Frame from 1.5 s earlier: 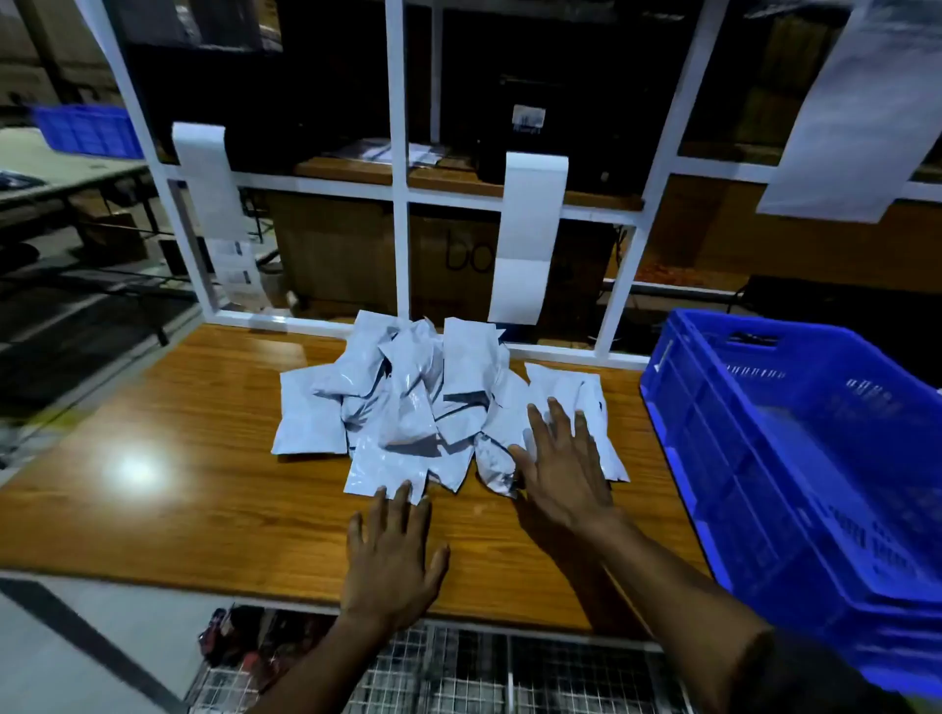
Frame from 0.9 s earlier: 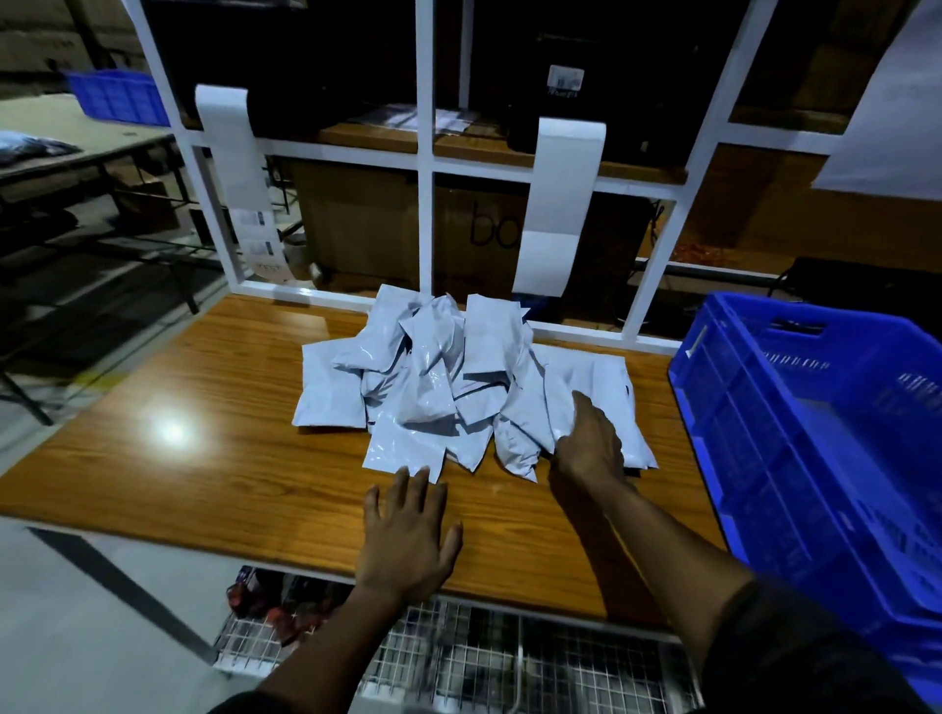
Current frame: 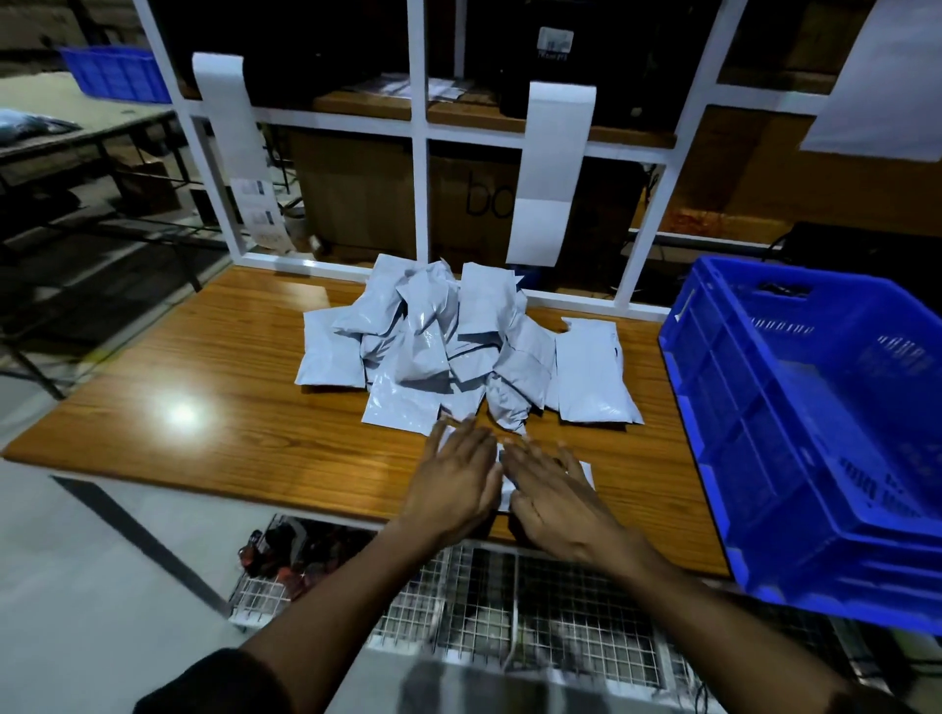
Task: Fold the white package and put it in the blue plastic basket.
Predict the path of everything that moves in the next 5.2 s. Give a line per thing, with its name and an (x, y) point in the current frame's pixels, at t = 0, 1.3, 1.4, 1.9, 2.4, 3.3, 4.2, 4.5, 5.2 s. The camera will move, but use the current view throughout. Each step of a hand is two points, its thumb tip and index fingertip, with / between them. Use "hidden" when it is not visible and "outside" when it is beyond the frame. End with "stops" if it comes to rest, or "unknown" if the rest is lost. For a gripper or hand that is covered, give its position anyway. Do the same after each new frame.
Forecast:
left hand: (499, 464)/(489, 443) (499, 483)/(490, 441) (491, 475)/(487, 441) (496, 483)/(480, 441) (532, 484)/(520, 445) (495, 481)/(480, 442) (518, 481)/(502, 445) (510, 486)/(493, 445) (527, 481)/(512, 443)
right hand: (518, 489)/(502, 444) (508, 483)/(506, 448) (503, 479)/(502, 446) (524, 482)/(524, 448) (551, 477)/(557, 442) (519, 485)/(509, 449) (538, 494)/(528, 456) (549, 491)/(548, 456) (538, 490)/(529, 453)

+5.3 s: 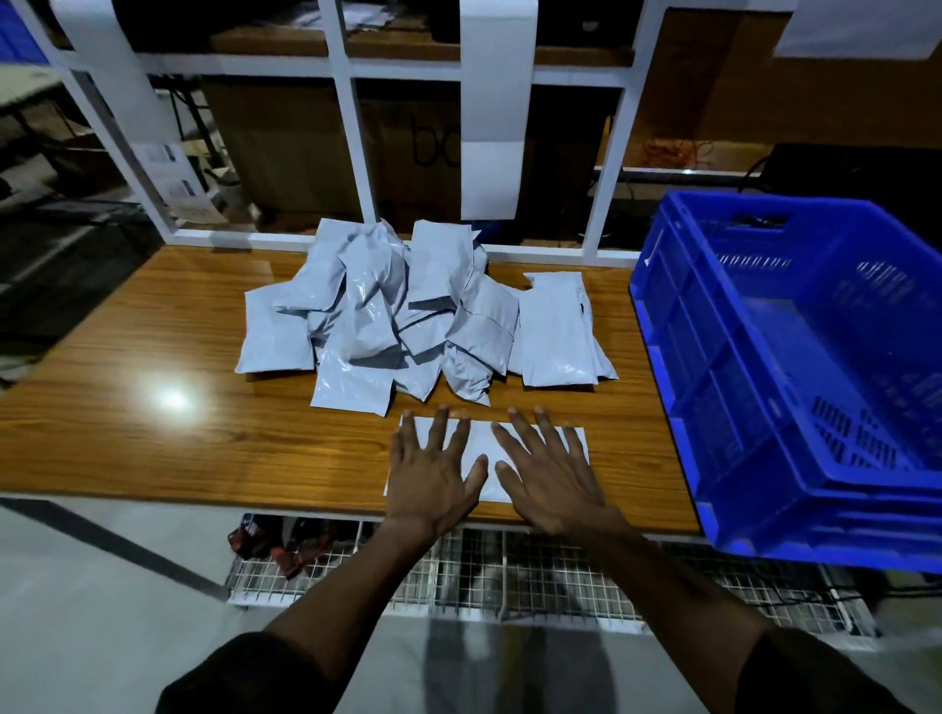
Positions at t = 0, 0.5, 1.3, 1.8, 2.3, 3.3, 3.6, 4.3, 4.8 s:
white package with black strip: (489, 461) (493, 456) (479, 431) (508, 472) (498, 463) (497, 464) (501, 463) (488, 453) (494, 395)
left hand: (484, 457)/(463, 414) (474, 456)/(452, 408) (461, 443)/(444, 397) (475, 472)/(461, 420) (486, 470)/(475, 436) (491, 464)/(471, 432) (495, 473)/(475, 426) (444, 500)/(457, 449) (445, 452)/(406, 393)
right hand: (502, 462)/(497, 421) (500, 494)/(492, 468) (507, 473)/(498, 465) (542, 430)/(521, 438) (500, 477)/(491, 430) (513, 471)/(504, 426) (517, 479)/(514, 433) (511, 513)/(491, 484) (533, 449)/(506, 429)

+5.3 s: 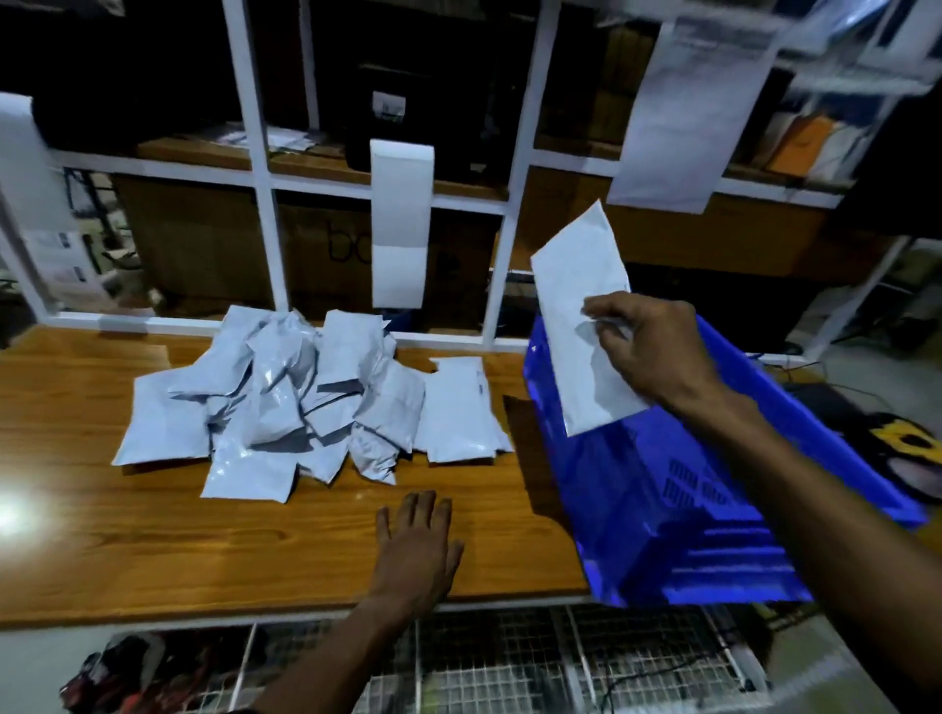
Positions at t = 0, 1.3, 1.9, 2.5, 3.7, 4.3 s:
white package with black strip: (589, 321) (616, 445) (607, 423) (601, 413) hidden hidden
left hand: (459, 545)/(440, 524) (492, 521)/(471, 501) (492, 521)/(474, 499) (492, 521)/(473, 498) (328, 553)/(320, 520) (331, 548)/(320, 506)
right hand: (606, 325)/(589, 305) (593, 431)/(580, 433) (596, 431)/(580, 407) (595, 419)/(587, 414) (394, 443)/(408, 420) (351, 410)/(380, 390)

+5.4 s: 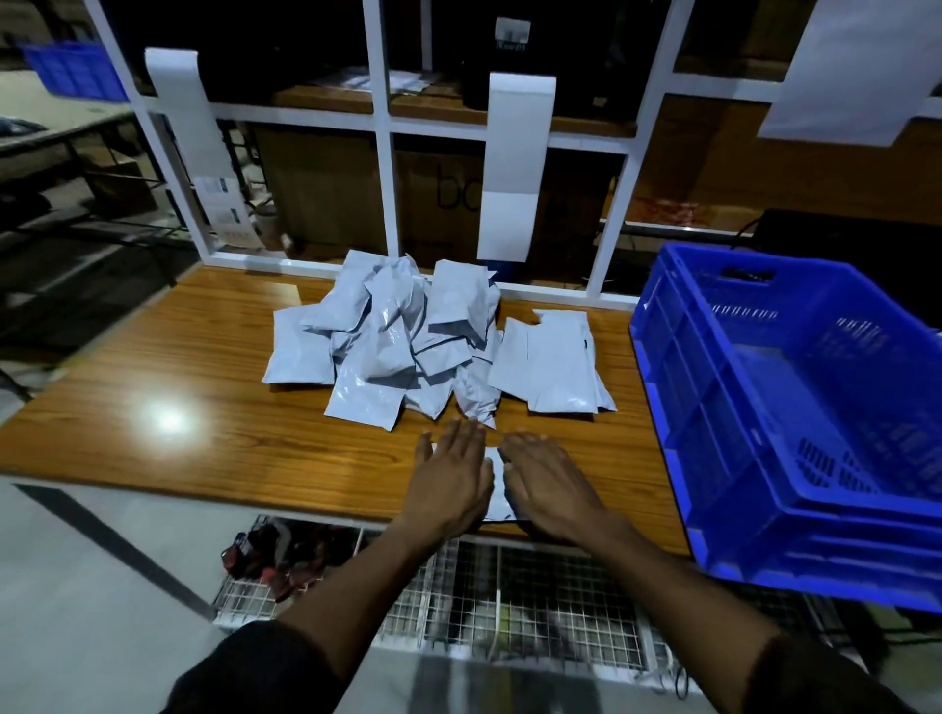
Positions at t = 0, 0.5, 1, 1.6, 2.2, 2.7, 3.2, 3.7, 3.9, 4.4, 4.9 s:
small white package: (493, 481) (492, 485) (490, 486) (486, 487) (490, 487) (488, 486) (494, 484) (497, 478) (492, 467) (471, 447) (507, 467)
left hand: (489, 457)/(479, 427) (490, 476)/(480, 441) (493, 476)/(483, 441) (476, 484)/(465, 452) (480, 489)/(462, 451) (485, 491)/(464, 446) (477, 486)/(463, 440) (485, 488)/(462, 432) (471, 504)/(468, 449) (460, 470)/(424, 407) (473, 489)/(468, 452)
right hand: (510, 464)/(502, 440) (500, 479)/(496, 449) (500, 480)/(493, 450) (494, 482)/(488, 446) (499, 487)/(487, 452) (498, 486)/(492, 445) (498, 529)/(495, 487) (502, 513)/(503, 511) (514, 490)/(513, 482) (507, 482)/(503, 480) (526, 436)/(512, 432)

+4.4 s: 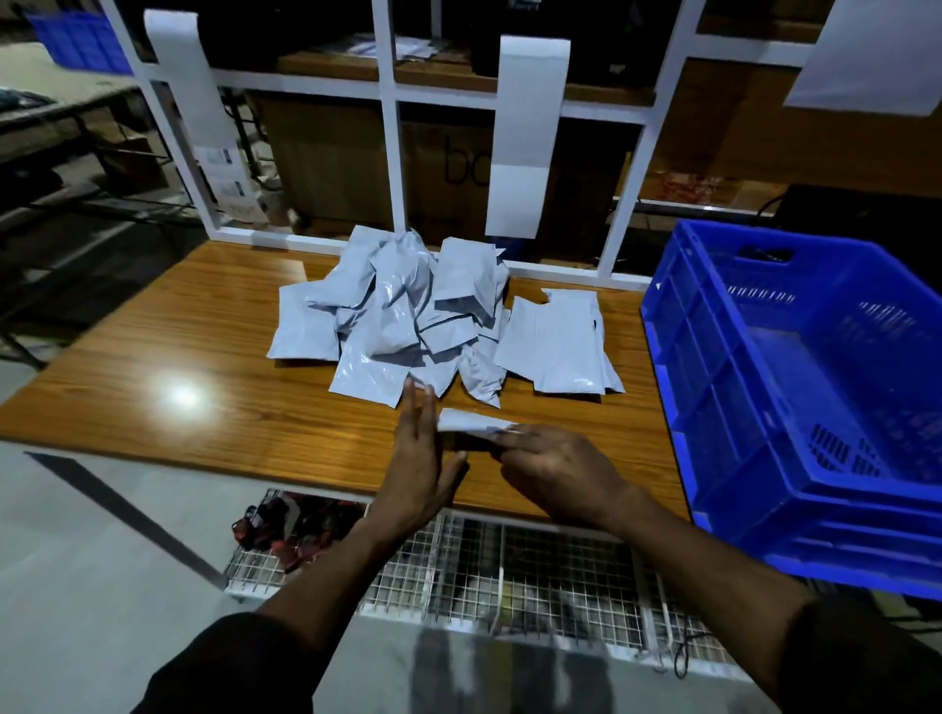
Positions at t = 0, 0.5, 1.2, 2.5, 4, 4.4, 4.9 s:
small white package: (474, 425) (510, 446) (502, 454) (499, 456) (521, 453) stops
left hand: (462, 448)/(426, 384) (475, 468)/(471, 431) (491, 455)/(485, 422) (488, 462)/(485, 433) (501, 462)/(500, 428) (502, 465)/(500, 423) (507, 465)/(502, 420)
right hand: (509, 460)/(505, 458) (530, 415)/(516, 411) (501, 468)/(493, 434) (506, 491)/(498, 448) (504, 480)/(508, 443) (525, 467)/(519, 426) (522, 474)/(523, 428)

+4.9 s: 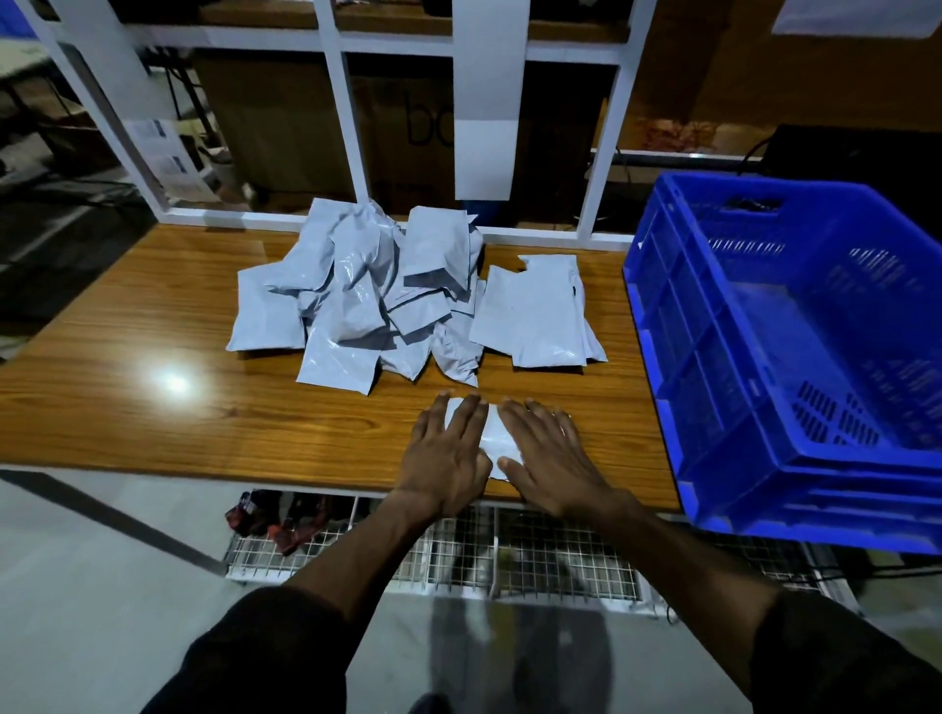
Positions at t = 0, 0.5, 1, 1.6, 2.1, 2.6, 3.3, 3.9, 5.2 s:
small white package: (497, 439) (502, 428) (509, 427) (683, 236) (848, 228) (723, 337) (711, 322) hidden hidden
left hand: (486, 449)/(480, 401) (498, 446)/(479, 391) (470, 448)/(485, 409) (551, 440)/(537, 410) (591, 444)/(572, 417) (597, 441)/(577, 419) (594, 438)/(576, 417) (583, 441)/(569, 420) (459, 428)/(438, 386)
right hand: (502, 457)/(502, 409) (513, 460)/(513, 459) (527, 487)/(517, 484) (696, 244)/(672, 219) (857, 233)/(835, 211) (727, 331)/(720, 315) (718, 319)/(706, 323) (761, 214)/(749, 217) (527, 357)/(559, 313)

